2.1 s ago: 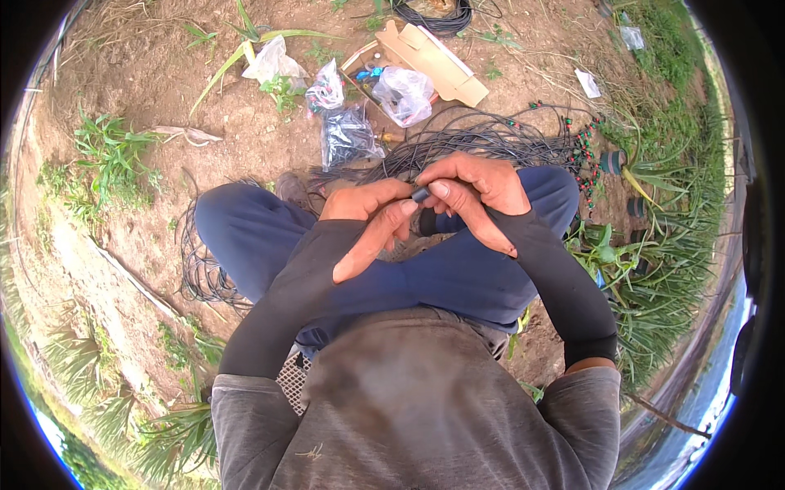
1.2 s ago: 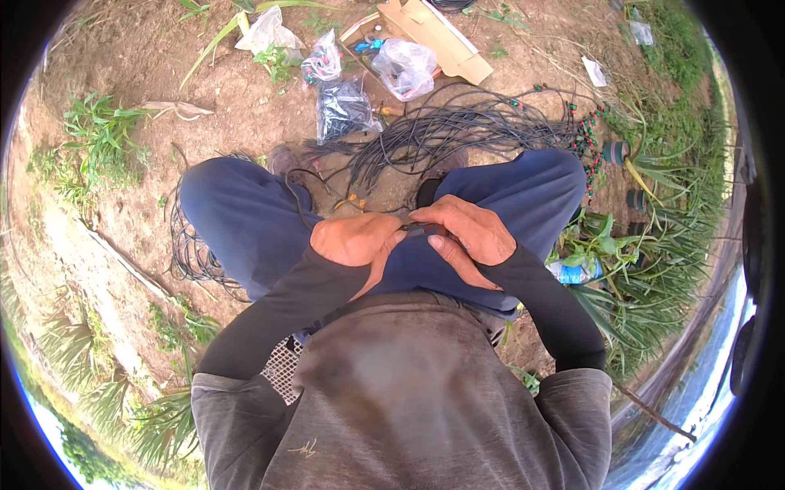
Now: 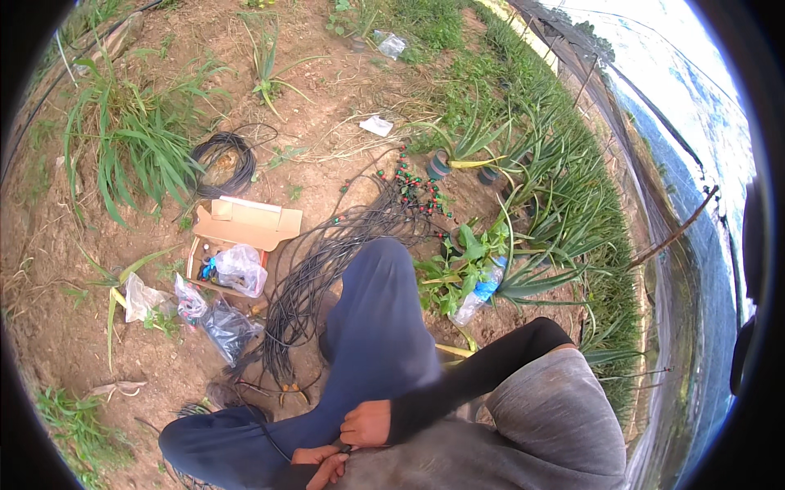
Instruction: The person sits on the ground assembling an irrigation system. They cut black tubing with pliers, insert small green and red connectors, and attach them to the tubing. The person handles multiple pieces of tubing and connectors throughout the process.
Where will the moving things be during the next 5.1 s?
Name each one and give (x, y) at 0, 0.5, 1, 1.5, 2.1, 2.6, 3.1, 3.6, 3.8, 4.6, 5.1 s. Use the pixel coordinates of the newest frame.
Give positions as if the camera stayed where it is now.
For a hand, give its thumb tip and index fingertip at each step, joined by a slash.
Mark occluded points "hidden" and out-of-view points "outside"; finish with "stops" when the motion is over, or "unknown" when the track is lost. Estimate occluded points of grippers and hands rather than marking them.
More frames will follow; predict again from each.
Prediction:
length of thin black tubing: (267, 434) (266, 435) (265, 431) (246, 433) (248, 435) (267, 439) (257, 437) (258, 431) (258, 429) (263, 392) (275, 272)
small black tubing connector: (346, 448) (346, 448) (335, 441) (324, 431) (335, 436) (341, 444) (323, 441) (331, 450) (333, 456) (265, 405) (404, 109)
left hand: (346, 457)/(342, 469) (347, 457)/(337, 465) (339, 449)/(334, 452) (323, 436)/(318, 436) (336, 444)/(332, 440) (337, 444)/(344, 453) (317, 443)/(325, 448) (325, 449)/(333, 459) (331, 449)/(337, 462) (252, 385)/(266, 400) (231, 378)/(230, 374)
right hand: (355, 448)/(356, 438) (352, 453)/(358, 444) (344, 438)/(343, 431) (328, 430)/(337, 426) (344, 437)/(349, 427) (350, 443)/(350, 435) (327, 437)/(339, 428) (337, 449)/(347, 441) (340, 453)/(343, 443) (279, 407)/(260, 386) (408, 113)/(400, 117)

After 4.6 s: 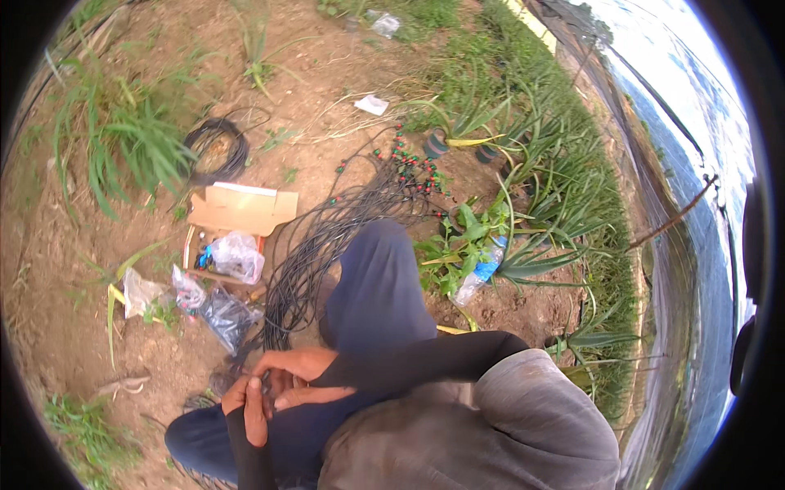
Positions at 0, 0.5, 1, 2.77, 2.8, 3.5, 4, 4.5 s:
length of thin black tubing: (266, 382) (275, 258) (266, 273) hidden hidden hidden hidden hidden
small black tubing connector: (269, 396) (409, 88) (437, 139) hidden hidden hidden hidden hidden
left hand: (255, 375)/(269, 390) (233, 367)/(231, 363) (191, 372)/(190, 374) (163, 303)/(152, 292) (162, 302)/(152, 291) (164, 302)/(158, 302) (167, 309)/(159, 303) (171, 309)/(166, 310)
right hand: (282, 398)/(263, 376) (414, 93)/(405, 97) (444, 133)/(440, 140) (364, 217)/(374, 217) (364, 217)/(375, 217) (372, 213)/(385, 215) (376, 214)/(386, 214) (379, 214)/(391, 216)

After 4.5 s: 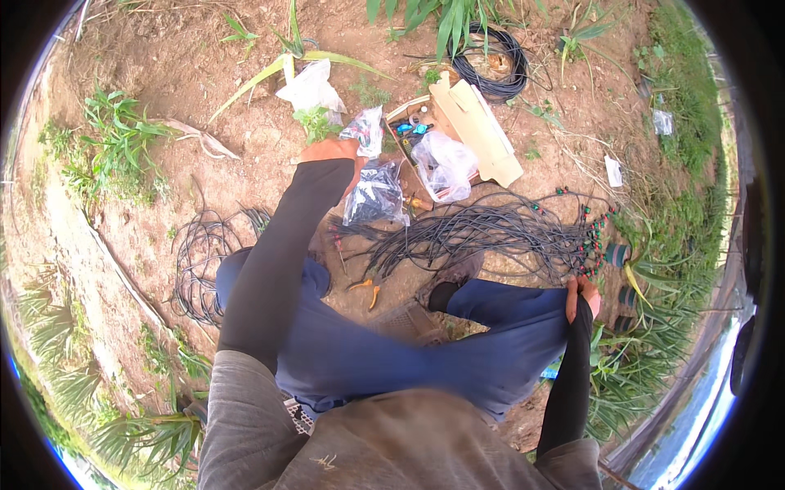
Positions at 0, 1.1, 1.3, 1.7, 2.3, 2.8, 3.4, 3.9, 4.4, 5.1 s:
clear water bottle with blue label: (552, 369) (552, 369) (552, 369) (552, 369) (552, 369) (552, 369) (552, 369) (549, 367) (611, 390) (679, 350)
left hand: (363, 159)/(352, 151) (360, 167)/(351, 148) (351, 169)/(346, 150) (347, 178)/(343, 163) (306, 200)/(293, 207) (304, 200)/(294, 205) (283, 189)/(273, 198) (280, 193)/(269, 197) (337, 202)/(341, 179) (591, 317)/(633, 232)
right hand: (574, 278)/(575, 285) (572, 278)/(572, 284) (572, 273)/(570, 278) (576, 279)/(573, 279) (543, 340)/(558, 319) (511, 362)/(493, 351) (519, 388)/(525, 384) (561, 364)/(568, 363) (635, 386)/(632, 386) (734, 325)/(731, 307)

